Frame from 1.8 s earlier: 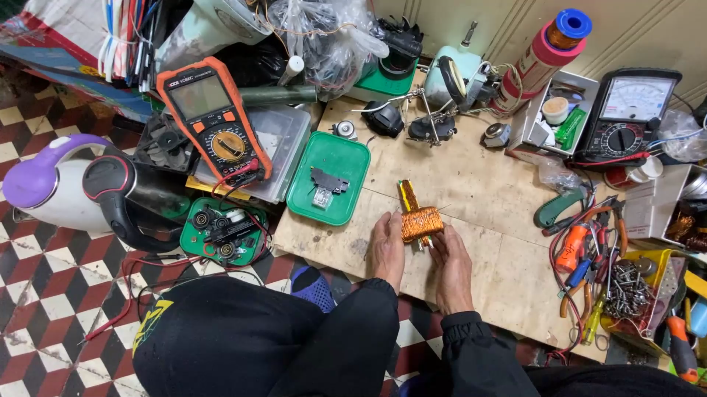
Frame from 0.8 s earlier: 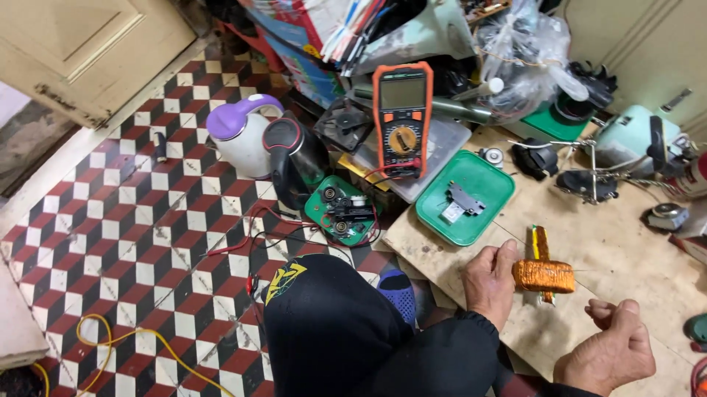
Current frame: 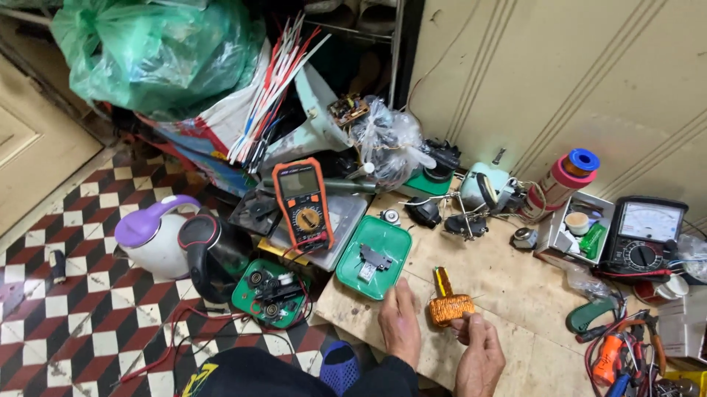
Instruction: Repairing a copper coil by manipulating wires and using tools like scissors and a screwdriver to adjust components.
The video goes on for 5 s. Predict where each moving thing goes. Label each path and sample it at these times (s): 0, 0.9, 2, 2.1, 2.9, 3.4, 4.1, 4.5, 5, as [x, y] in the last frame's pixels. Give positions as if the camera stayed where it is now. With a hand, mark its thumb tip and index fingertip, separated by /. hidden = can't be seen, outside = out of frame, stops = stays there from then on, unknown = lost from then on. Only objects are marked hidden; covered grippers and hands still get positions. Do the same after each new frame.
copper wire coil on taped core: [452, 309] [456, 308] [474, 317] stops
rolled dark green insulation sheet: [340, 185] [340, 185] [452, 302] [431, 297] [423, 300] [418, 304] [467, 360] [430, 359] [429, 360]
left hand: [401, 285]/[414, 302] [375, 177]/[379, 183] [469, 325]/[454, 301] [456, 316]/[449, 297] [446, 315]/[444, 293] [432, 308]/[423, 287] [499, 358]/[493, 328] [477, 354]/[476, 331] [471, 346]/[472, 328]
right hand: [479, 320]/[464, 318] [471, 322]/[459, 320] [484, 348]/[479, 319] [463, 353]/[465, 322] [455, 353]/[457, 330] [452, 359]/[464, 330] [511, 379]/[516, 339] [507, 353]/[513, 316] [502, 348]/[498, 337]

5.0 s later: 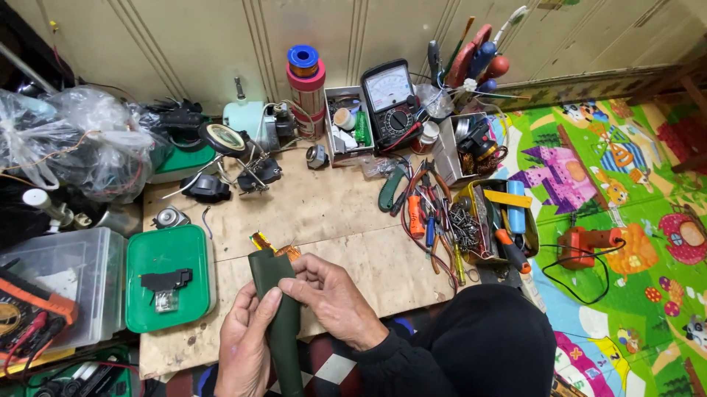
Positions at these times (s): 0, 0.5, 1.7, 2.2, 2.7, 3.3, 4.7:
rolled dark green insulation sheet: [282, 318] [291, 339] [278, 307] [258, 287] [256, 278] [268, 269] [247, 305]
red-handled scissors: [468, 57] [468, 57] [468, 57] [468, 57] [468, 57] [461, 66] [379, 250]
left hand: [272, 300]/[274, 278] [273, 298]/[276, 285] [270, 280]/[264, 272] [252, 272]/[242, 262] [254, 269]/[247, 265] [268, 259]/[263, 256] [220, 268]/[213, 260]
right hand: [285, 288]/[281, 279] [288, 289]/[281, 272] [296, 284]/[283, 255] [327, 275]/[322, 239] [499, 77]/[497, 66] [469, 62]/[474, 58] [406, 325]/[410, 294]

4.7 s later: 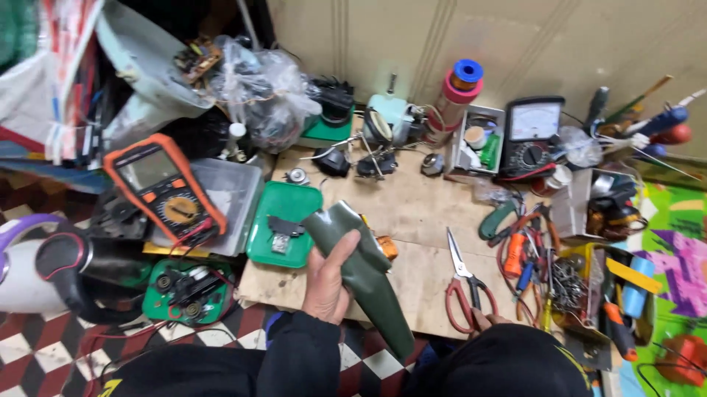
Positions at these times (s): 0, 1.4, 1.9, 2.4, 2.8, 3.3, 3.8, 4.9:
rolled dark green insulation sheet: [363, 273] [356, 261] [361, 266] [360, 268] [365, 269] [372, 266] [384, 269] [390, 269]
red-handled scissors: [463, 276] [455, 308] [431, 316] [422, 313] [427, 312] [435, 311] stops
left hand: [356, 233]/[348, 223] [342, 222]/[342, 207] [351, 230]/[348, 213] [354, 237]/[350, 217] [360, 240]/[359, 217] [371, 240]/[370, 219] [382, 244]/[385, 223] [387, 252]/[384, 238]
right hand: [465, 360]/[481, 332] [436, 345]/[442, 330] [421, 355]/[435, 338] [412, 349]/[424, 333] [414, 351]/[424, 330] [419, 350]/[430, 325] [422, 353]/[438, 336] [420, 354]/[434, 328]

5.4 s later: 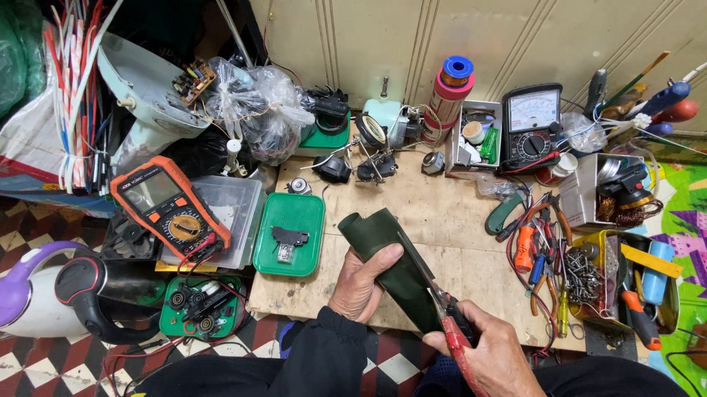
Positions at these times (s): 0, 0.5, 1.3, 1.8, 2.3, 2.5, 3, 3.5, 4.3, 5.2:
rolled dark green insulation sheet: [398, 270] [402, 279] [406, 289] [401, 287] [371, 283] [363, 281] [314, 241] [264, 165] [228, 143] [233, 157]
red-handled scissors: [442, 299] [447, 298] [448, 296] [449, 282] [475, 245] [468, 244] [446, 244] stops
left hand: [394, 255]/[391, 241] [406, 264]/[406, 240] [413, 273]/[417, 242] [404, 259]/[408, 235] [366, 240]/[360, 218] [351, 238]/[352, 214] [289, 214]/[289, 195] [281, 215]/[294, 204] [292, 227]/[293, 218] [336, 263]/[330, 254]
right hand: [429, 341]/[440, 319] [434, 338]/[444, 323] [433, 336]/[446, 325] [433, 305]/[448, 318] [460, 256]/[483, 267] [460, 250]/[478, 260] [353, 283]/[353, 251] [295, 175]/[301, 152] [245, 137]/[240, 116] [428, 243]/[428, 243]

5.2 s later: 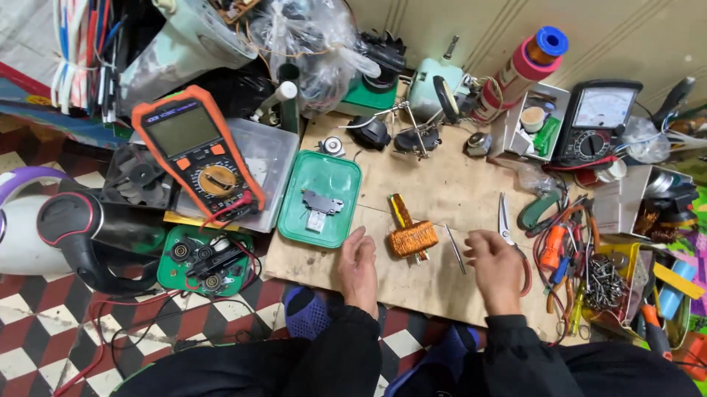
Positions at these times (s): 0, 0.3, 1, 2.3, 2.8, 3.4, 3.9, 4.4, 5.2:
thin green insulation strip: [455, 248] [455, 248] [455, 248] [455, 248] [455, 248] [455, 248] [451, 245] [456, 253] [467, 271]
left hand: [373, 243]/[363, 230] [386, 252]/[365, 244] [425, 242]/[384, 238] [415, 252]/[416, 232] [413, 241]/[412, 236] [414, 241]/[411, 241] [414, 241]/[411, 241] [412, 240]/[409, 239] [420, 242]/[415, 238]
right hand: [474, 237]/[471, 235] [446, 254]/[458, 251] [435, 231]/[430, 229] [421, 244]/[416, 240] [458, 247]/[461, 250] [451, 260]/[453, 256] [449, 259]/[455, 254] [446, 253]/[451, 248] [450, 248]/[452, 256]

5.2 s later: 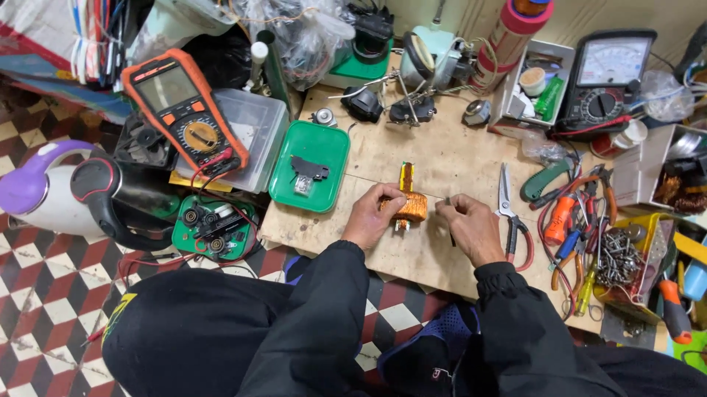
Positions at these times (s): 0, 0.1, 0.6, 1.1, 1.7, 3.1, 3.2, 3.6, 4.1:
thin green insulation strip: [451, 226] [440, 241] [430, 244] [422, 244] [435, 243] [433, 252] stops
right hand: [440, 208]/[443, 217] [441, 207]/[435, 208] [458, 233]/[451, 222] [441, 250]/[438, 246] [442, 257]/[445, 249] [442, 238]/[442, 232] [447, 238]/[442, 233] [446, 271]/[452, 270] [433, 270]/[440, 264]

